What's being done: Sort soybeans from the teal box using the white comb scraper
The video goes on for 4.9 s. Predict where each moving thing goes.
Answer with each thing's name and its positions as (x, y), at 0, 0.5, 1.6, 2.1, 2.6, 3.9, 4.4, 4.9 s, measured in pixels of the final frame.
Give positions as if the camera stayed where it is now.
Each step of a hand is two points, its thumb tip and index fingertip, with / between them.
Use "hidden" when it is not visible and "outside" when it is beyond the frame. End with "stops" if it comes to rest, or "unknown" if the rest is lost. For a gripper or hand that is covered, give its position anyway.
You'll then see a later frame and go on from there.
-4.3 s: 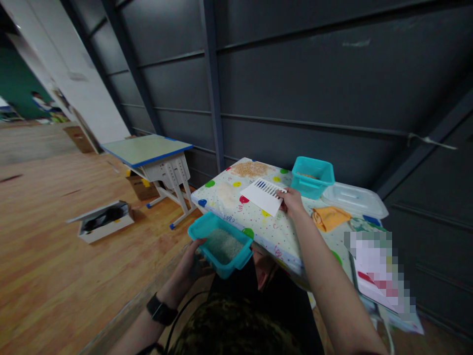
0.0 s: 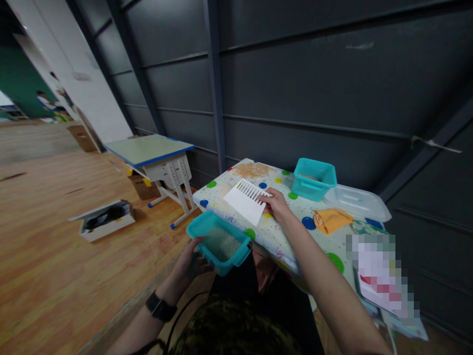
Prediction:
white comb scraper: (247, 200) (242, 202) (236, 200) (236, 196) (235, 199) (228, 206) (231, 199) (255, 187)
right hand: (256, 198)/(265, 196) (250, 197)/(260, 196) (246, 195)/(253, 193) (244, 193)/(254, 193) (242, 196)/(253, 195) (236, 200)/(248, 199) (241, 194)/(252, 194) (263, 185)/(268, 188)

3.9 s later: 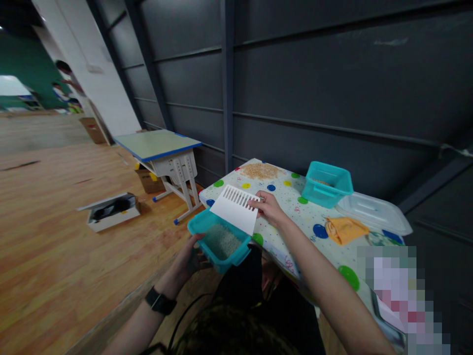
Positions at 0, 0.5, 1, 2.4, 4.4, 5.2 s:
white comb scraper: (236, 208) (240, 200) (264, 189) (261, 194) (252, 210) (252, 209)
right hand: (245, 202)/(256, 201) (251, 197)/(261, 196) (272, 187)/(277, 191) (272, 191)/(278, 192) (263, 210)/(271, 205) (263, 210)/(270, 207)

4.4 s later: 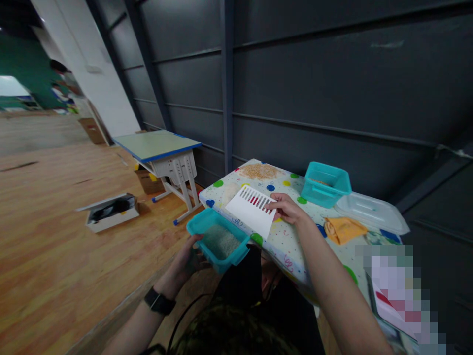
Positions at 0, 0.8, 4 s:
white comb scraper: (251, 210) (252, 209) (242, 204)
right hand: (263, 210)/(271, 205) (263, 210)/(269, 207) (250, 205)/(262, 202)

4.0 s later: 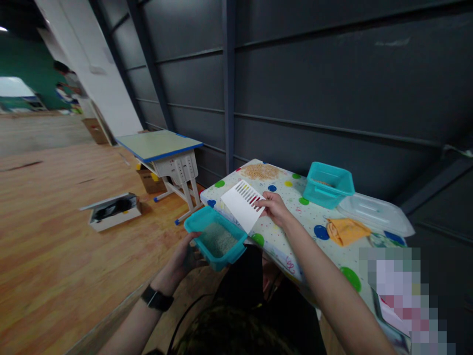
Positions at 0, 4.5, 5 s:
teal box of white rice: (217, 238) (230, 251) (232, 251)
white comb scraper: (244, 204) (251, 179) (251, 185)
left hand: (202, 234)/(204, 238) (213, 243)/(210, 242) unknown
right hand: (252, 205)/(264, 203) (268, 184)/(264, 188) (267, 192)/(263, 196)

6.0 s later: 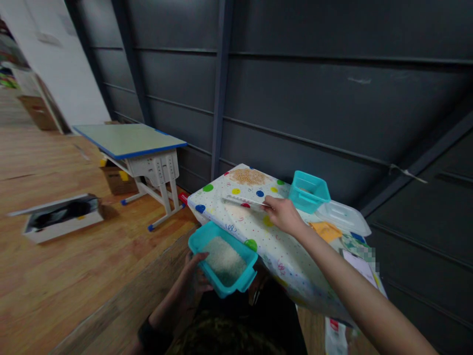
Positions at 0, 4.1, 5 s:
white comb scraper: (245, 201) (271, 208) (274, 213)
right hand: (265, 208)/(266, 213) (286, 211)/(288, 205) (286, 215)/(293, 210)

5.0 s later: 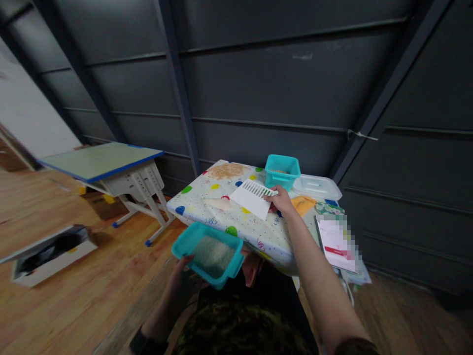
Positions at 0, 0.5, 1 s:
white comb scraper: (253, 198) (245, 205) (248, 203)

